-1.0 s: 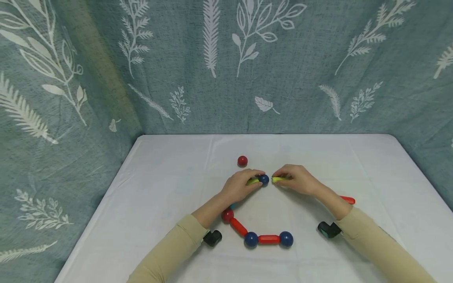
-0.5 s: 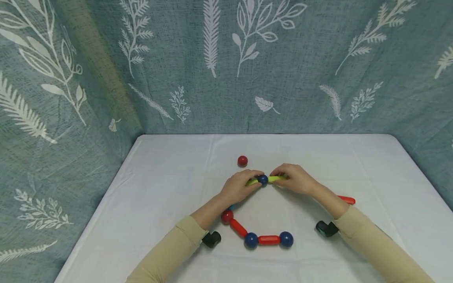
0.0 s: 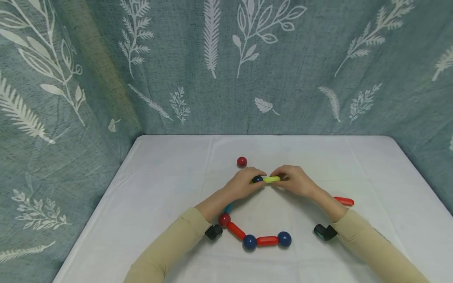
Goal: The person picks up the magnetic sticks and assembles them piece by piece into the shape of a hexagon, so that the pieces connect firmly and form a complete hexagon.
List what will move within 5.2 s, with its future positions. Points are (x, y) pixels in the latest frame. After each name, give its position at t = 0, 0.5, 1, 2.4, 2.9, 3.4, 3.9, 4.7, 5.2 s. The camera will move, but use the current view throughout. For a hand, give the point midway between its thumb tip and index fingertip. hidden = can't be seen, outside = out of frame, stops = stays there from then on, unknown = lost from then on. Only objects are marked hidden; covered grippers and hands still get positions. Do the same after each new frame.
magnetic stick and ball assembly: (236, 227) (235, 229) (236, 229) (236, 229) (236, 229) (238, 230) (239, 231) (239, 230) (258, 205)
lime green magnetic stick: (272, 179) (270, 181) (270, 182) (270, 182) (271, 182) (274, 182) (274, 183) (279, 181) (282, 179)
red magnetic ball: (241, 162) (241, 162) (241, 162) (285, 182) (284, 183) (285, 183) (284, 184) (283, 186) (296, 183)
red magnetic stick: (344, 201) (344, 201) (344, 201) (344, 201) (344, 201) (335, 198) (326, 194) (292, 187) (303, 197)
left hand: (256, 178) (255, 181) (254, 182) (255, 181) (261, 181) (273, 181) (272, 181) (276, 191) (272, 235)
right hand: (262, 179) (260, 178) (237, 158) (273, 179) (272, 181) (294, 186) (309, 196) (276, 184) (282, 182)

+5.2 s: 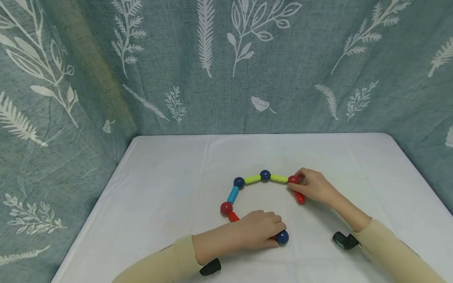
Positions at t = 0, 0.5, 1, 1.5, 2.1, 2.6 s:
magnetic stick and ball assembly: (255, 204) (256, 197) (255, 196) (257, 198) (266, 190) (266, 184)
lime green magnetic stick: (279, 178) (280, 179) (276, 185) (276, 185) (285, 176) (284, 170)
red magnetic stick: (299, 196) (290, 199) (283, 207) (283, 207) (288, 199) (289, 192)
left hand: (269, 235) (265, 221) (268, 217) (226, 180) (232, 177) (232, 178)
right hand: (280, 181) (280, 196) (274, 203) (265, 184) (275, 177) (274, 174)

